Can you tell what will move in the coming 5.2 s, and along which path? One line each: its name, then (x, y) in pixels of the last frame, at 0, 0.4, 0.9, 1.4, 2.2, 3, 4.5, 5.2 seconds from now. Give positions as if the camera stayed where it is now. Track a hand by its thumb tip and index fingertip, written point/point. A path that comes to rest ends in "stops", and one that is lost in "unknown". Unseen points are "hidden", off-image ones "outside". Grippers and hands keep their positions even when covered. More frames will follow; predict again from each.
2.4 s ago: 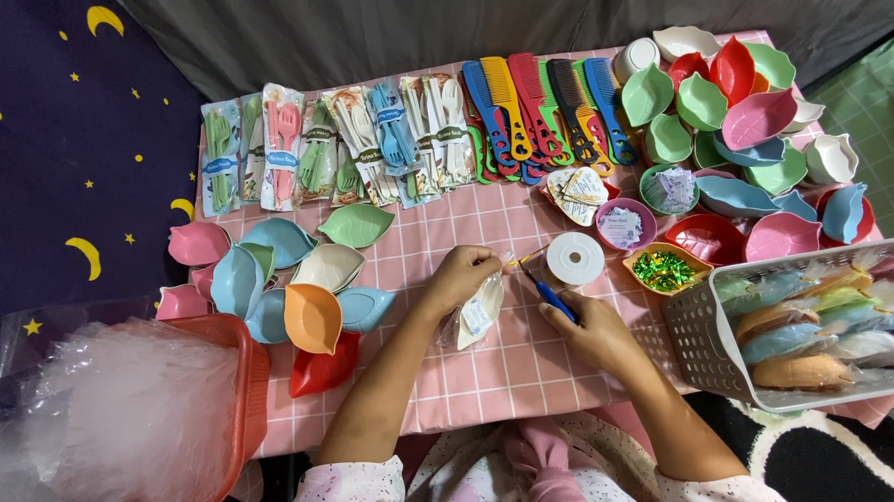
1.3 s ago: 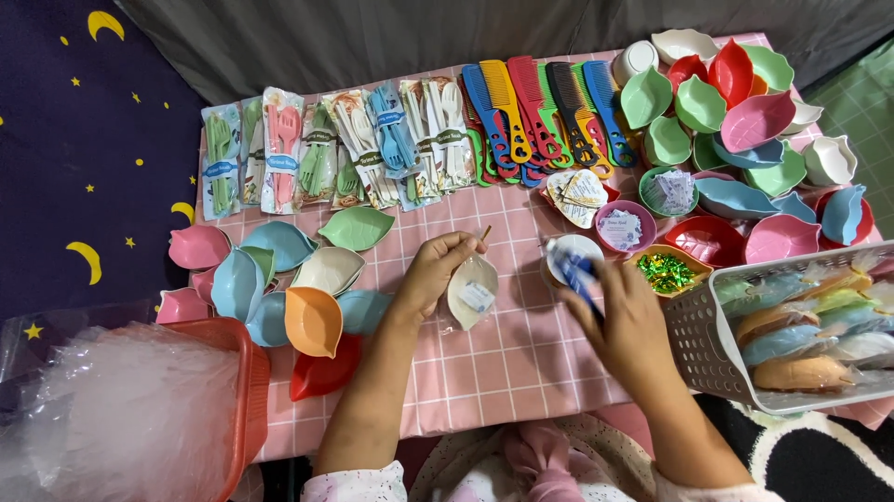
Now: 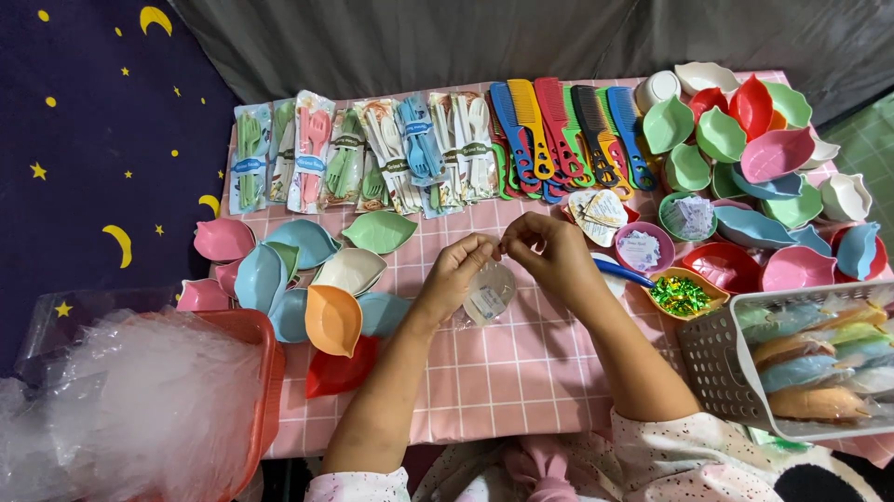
cream leaf dish in clear bag: (487, 291) (499, 281) (508, 276) (500, 279) (503, 276) (494, 285) stops
left hand: (493, 244)/(504, 257) (481, 235)/(490, 237) (483, 238)/(493, 240) (490, 242)/(493, 232) (488, 243)/(490, 229) (486, 248)/(477, 229) (496, 247)/(499, 246) (501, 248)/(504, 241)

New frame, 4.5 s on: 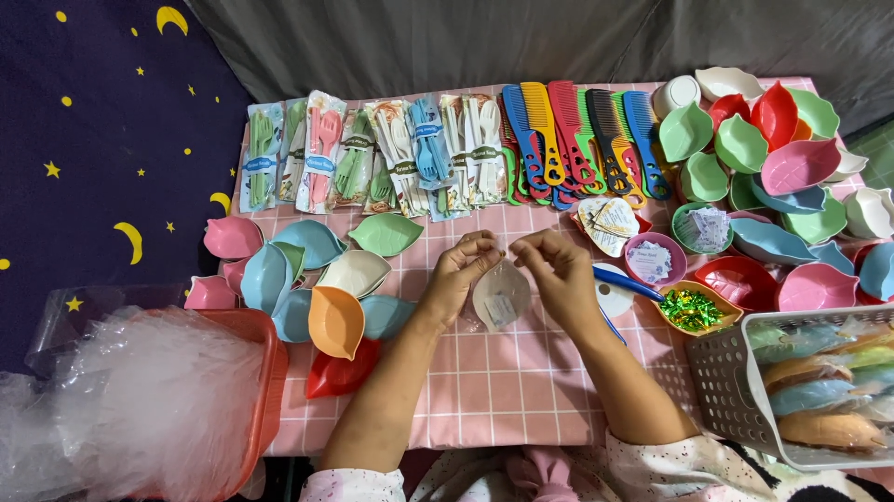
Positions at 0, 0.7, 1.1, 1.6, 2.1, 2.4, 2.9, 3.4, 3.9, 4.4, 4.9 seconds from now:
cream leaf dish in clear bag: (500, 296) (502, 292) (503, 292) (508, 280) (512, 281) (511, 278) (506, 284) (503, 272) stops
left hand: (500, 256)/(504, 255) (505, 257)/(508, 250) (506, 256)/(507, 250) (491, 247)/(488, 243) (485, 242)/(489, 243) (497, 251)/(495, 234) (491, 245)/(486, 240) (484, 248)/(479, 237) (481, 247)/(475, 246) (486, 245)/(487, 241) (484, 244)/(489, 241)
right hand: (515, 244)/(509, 246) (511, 250)/(511, 254) (516, 248)/(516, 251) (495, 264)/(508, 257) (496, 261)/(504, 260) (495, 261)/(499, 259) (492, 264)/(497, 258) (483, 268)/(497, 251) (483, 269)/(495, 256) (496, 257)/(495, 257) (497, 256)/(496, 253)

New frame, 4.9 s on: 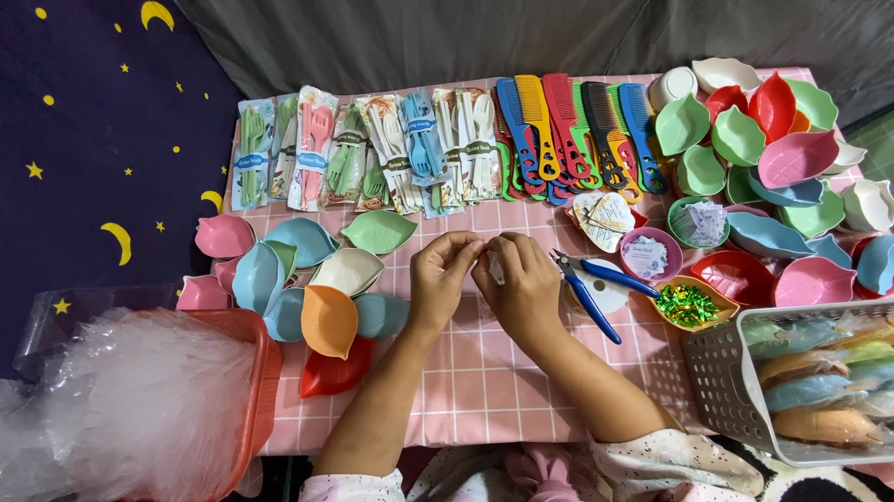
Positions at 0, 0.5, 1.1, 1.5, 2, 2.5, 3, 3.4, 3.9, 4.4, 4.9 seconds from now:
cream leaf dish in clear bag: (494, 272) (475, 290) (493, 288) (492, 286) (491, 274) (489, 275) (497, 282) (497, 282) (474, 274) (443, 258) (450, 263)
left hand: (479, 241)/(483, 238) (475, 236)/(486, 234) (502, 256)/(500, 246) (498, 258)/(500, 250) (499, 257)/(493, 245) (502, 255)/(495, 251) (505, 258)/(507, 257) (495, 249)/(500, 244) (457, 227)/(459, 235) (406, 215)/(413, 221) (414, 223)/(422, 220)
right hand: (492, 253)/(490, 251) (493, 258)/(488, 254) (506, 235)/(502, 240) (506, 234)/(500, 222) (498, 239)/(498, 242) (498, 242)/(497, 244) (500, 243)/(497, 245) (513, 229)/(504, 222) (490, 248)/(487, 244) (489, 264)/(483, 241) (482, 268)/(480, 253)

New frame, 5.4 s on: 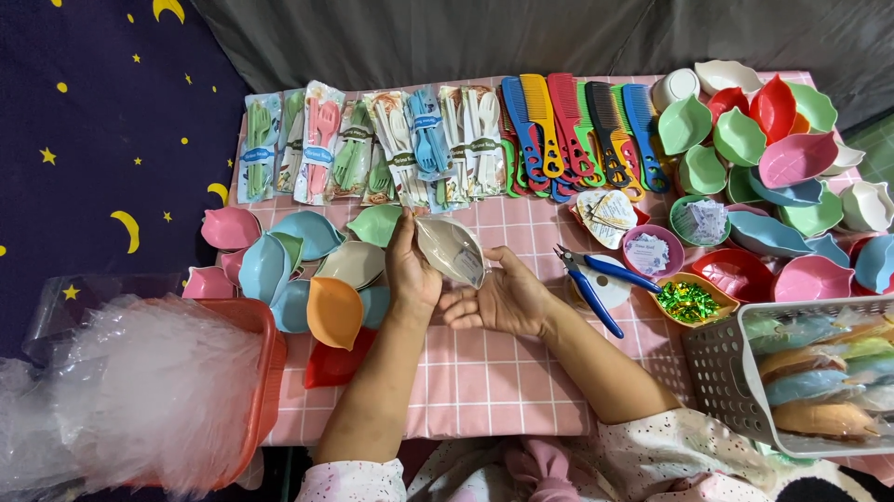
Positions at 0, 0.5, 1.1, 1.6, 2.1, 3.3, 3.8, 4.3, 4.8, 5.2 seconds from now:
cream leaf dish in clear bag: (450, 251) (474, 239) (494, 235) (513, 237) (528, 247) (783, 378) (767, 371) (756, 367) (756, 367) (761, 375)
left hand: (405, 212)/(413, 213) (430, 214)/(440, 202) (490, 277)/(493, 249) (501, 282)/(507, 238) (492, 261)/(497, 224) (512, 275)/(525, 249) stops
right hand: (483, 250)/(444, 282) (501, 244)/(497, 246) (507, 249)/(490, 255) (505, 267)/(539, 179) (549, 241)/(556, 236) (794, 378)/(820, 359) (757, 374)/(786, 362) (789, 443)/(797, 447) (769, 426)/(752, 410) (793, 401)/(767, 350)

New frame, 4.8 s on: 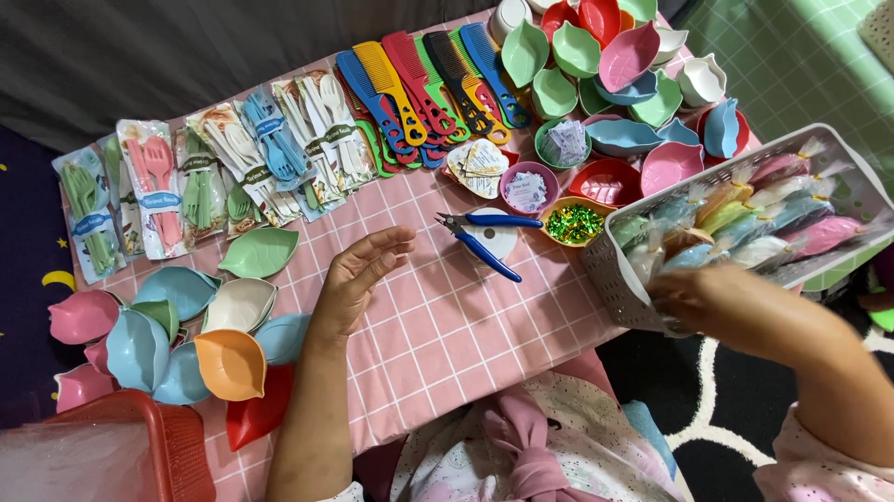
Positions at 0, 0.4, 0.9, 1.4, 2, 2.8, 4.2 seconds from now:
cream leaf dish in clear bag: (644, 259) (645, 269) (663, 272) (685, 244) (654, 255) stops
left hand: (392, 257)/(405, 232) (392, 257)/(404, 233) (395, 257)/(406, 234) (396, 259)/(407, 236) (399, 260)/(411, 237) (402, 263)/(412, 238) (467, 255)/(472, 242)
right hand: (663, 311)/(650, 300) (672, 283)/(638, 247) (697, 285)/(681, 255) (723, 260)/(753, 254) (671, 270)/(688, 266) (671, 282)/(669, 245) (720, 236)/(706, 230)

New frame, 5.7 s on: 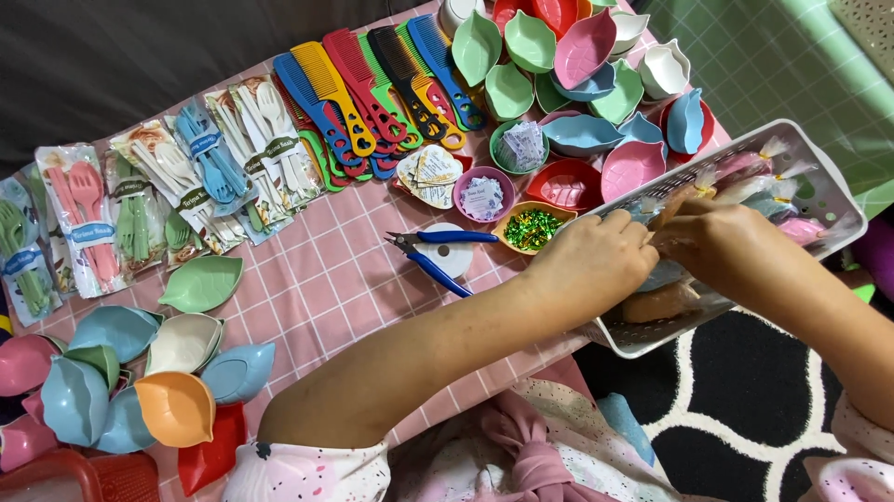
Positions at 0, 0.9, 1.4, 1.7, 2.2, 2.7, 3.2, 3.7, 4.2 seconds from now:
orange leaf dish in clear bag: (657, 303) (657, 303) (657, 303) (640, 302) (632, 303) (625, 304) (647, 296) (623, 300) hidden
left hand: (630, 255)/(634, 259) (634, 251)/(624, 258) (644, 246)/(634, 244) (633, 246)/(633, 243) (634, 248)/(643, 243) (611, 260)/(630, 258) (607, 264)/(632, 260) (615, 263)/(631, 259) (622, 257)/(634, 258)
right hand: (655, 247)/(658, 255) (663, 290)/(665, 273) (698, 283)/(689, 279) (666, 298)/(675, 306) (557, 310)/(535, 306) (624, 332)/(595, 328) (652, 258)/(718, 264) (646, 322)/(631, 323) (628, 279)/(629, 284)

